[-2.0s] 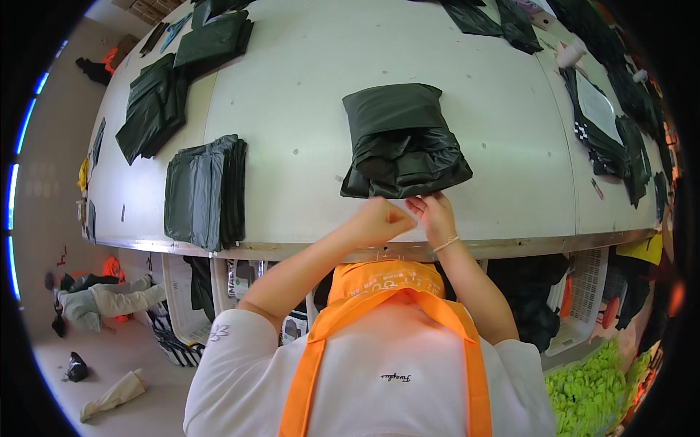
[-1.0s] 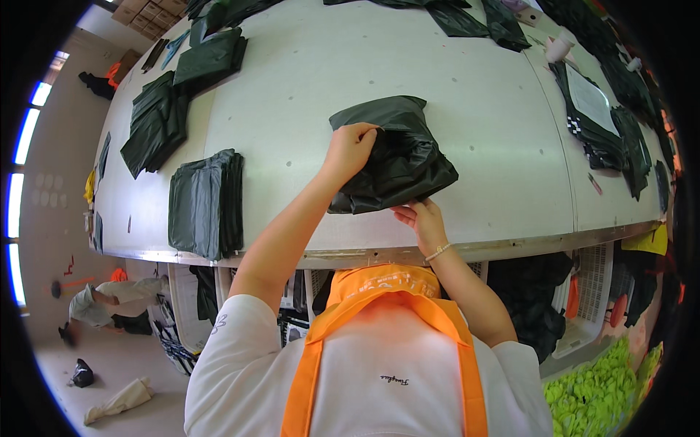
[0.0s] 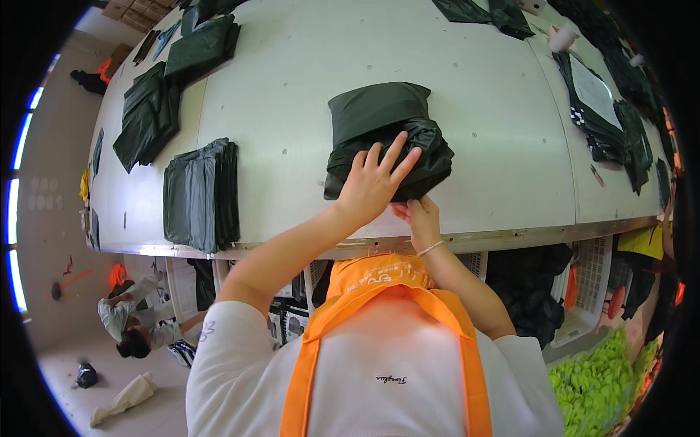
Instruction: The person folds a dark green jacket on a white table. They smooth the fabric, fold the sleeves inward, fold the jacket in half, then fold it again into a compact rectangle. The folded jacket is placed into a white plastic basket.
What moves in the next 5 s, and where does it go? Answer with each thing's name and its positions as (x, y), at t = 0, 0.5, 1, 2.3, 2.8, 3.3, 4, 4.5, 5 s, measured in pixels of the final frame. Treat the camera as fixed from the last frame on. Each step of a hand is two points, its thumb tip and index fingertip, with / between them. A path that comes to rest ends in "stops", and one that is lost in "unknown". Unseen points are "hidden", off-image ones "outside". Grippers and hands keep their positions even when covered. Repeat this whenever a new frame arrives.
dark green jacket pouch with printed label: (386, 140) (393, 132) (402, 129) (418, 139) (424, 165) (426, 188) (412, 187) (411, 188) (421, 192)
left hand: (392, 180)/(414, 150) (403, 159)/(437, 131) (419, 170)/(442, 157) (421, 193)/(423, 171) (426, 232)/(433, 231) (472, 203)/(483, 174) (444, 193)/(451, 160) (450, 188)/(456, 160) (451, 158)/(447, 135)
right hand: (408, 197)/(400, 187) (450, 178)/(460, 167) (455, 182)/(460, 175) (439, 200)/(439, 196) (452, 229)/(450, 230) (495, 189)/(505, 179) (456, 166)/(468, 170) (452, 170)/(457, 167) (464, 148)/(466, 142)

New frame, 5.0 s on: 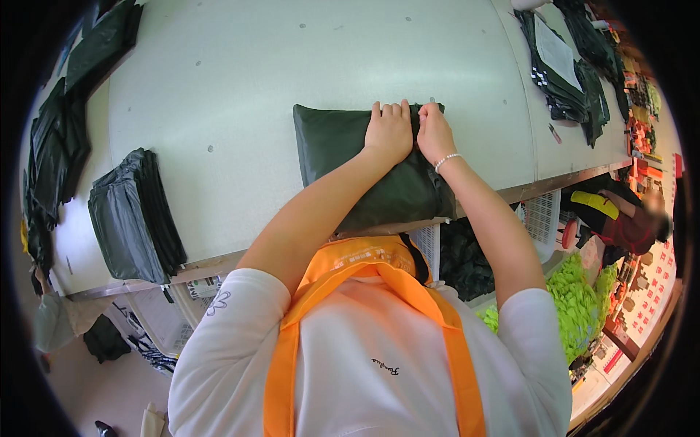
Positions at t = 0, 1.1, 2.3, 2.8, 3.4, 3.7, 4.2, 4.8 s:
dark green jacket pouch with printed label: (375, 167) (375, 171) (356, 160) (367, 160) (332, 155) (321, 151) (333, 160) (349, 163)
left hand: (406, 127)/(400, 101) (404, 103)/(396, 105) (424, 119)/(396, 110) (426, 117)/(398, 111) (415, 114)/(388, 99) (411, 113)/(385, 98) (417, 117)/(390, 112) (421, 119)/(395, 114)
right hand: (421, 116)/(422, 108) (415, 106)/(413, 107) (430, 155)/(443, 137) (433, 158)/(437, 154) (422, 151)/(430, 150) (425, 153)/(429, 150) (417, 174)/(418, 174) (434, 187)/(435, 189)

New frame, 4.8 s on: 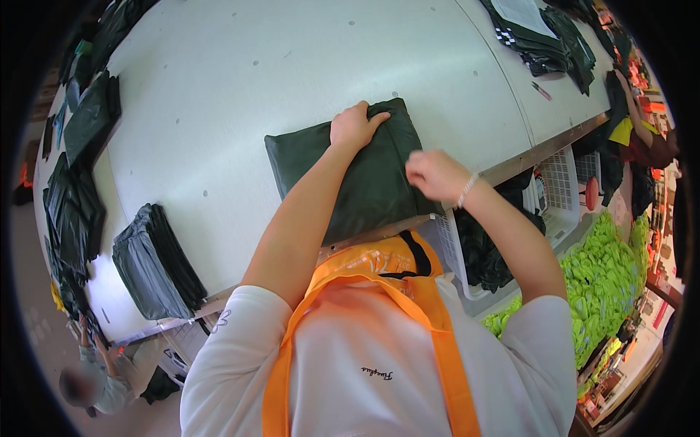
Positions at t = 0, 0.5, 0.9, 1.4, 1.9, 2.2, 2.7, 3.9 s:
dark green jacket pouch with printed label: (350, 175) (372, 151) (369, 122) (340, 210) (272, 207) stops
loose dark green jacket: hidden hidden hidden hidden hidden hidden (503, 122) (558, 77)
left hand: (388, 116)/(364, 118) (472, 205)/(460, 163) (365, 200)/(320, 200) (376, 254)/(355, 286) (361, 280)/(357, 289) (388, 151)/(373, 148) (482, 24)/(475, 10) (507, 95)/(492, 99)
right hand: (414, 180)/(417, 182) (477, 160)/(449, 163) (430, 127)/(432, 118) (358, 163)/(347, 149) (383, 219)/(374, 213) (445, 138)/(445, 139) (494, 120)/(493, 124) (581, 102)/(575, 93)

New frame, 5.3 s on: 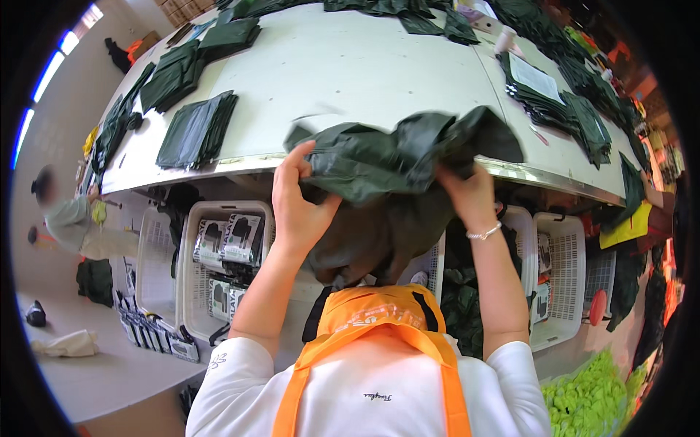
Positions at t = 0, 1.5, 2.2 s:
loose dark green jacket: (392, 175) (266, 175) (213, 197)
left hand: (346, 197)/(320, 145) (300, 145)/(284, 142) (227, 120)/(178, 117)
right hand: (434, 172)/(438, 161) (286, 328)/(254, 310) (327, 254)/(311, 228)

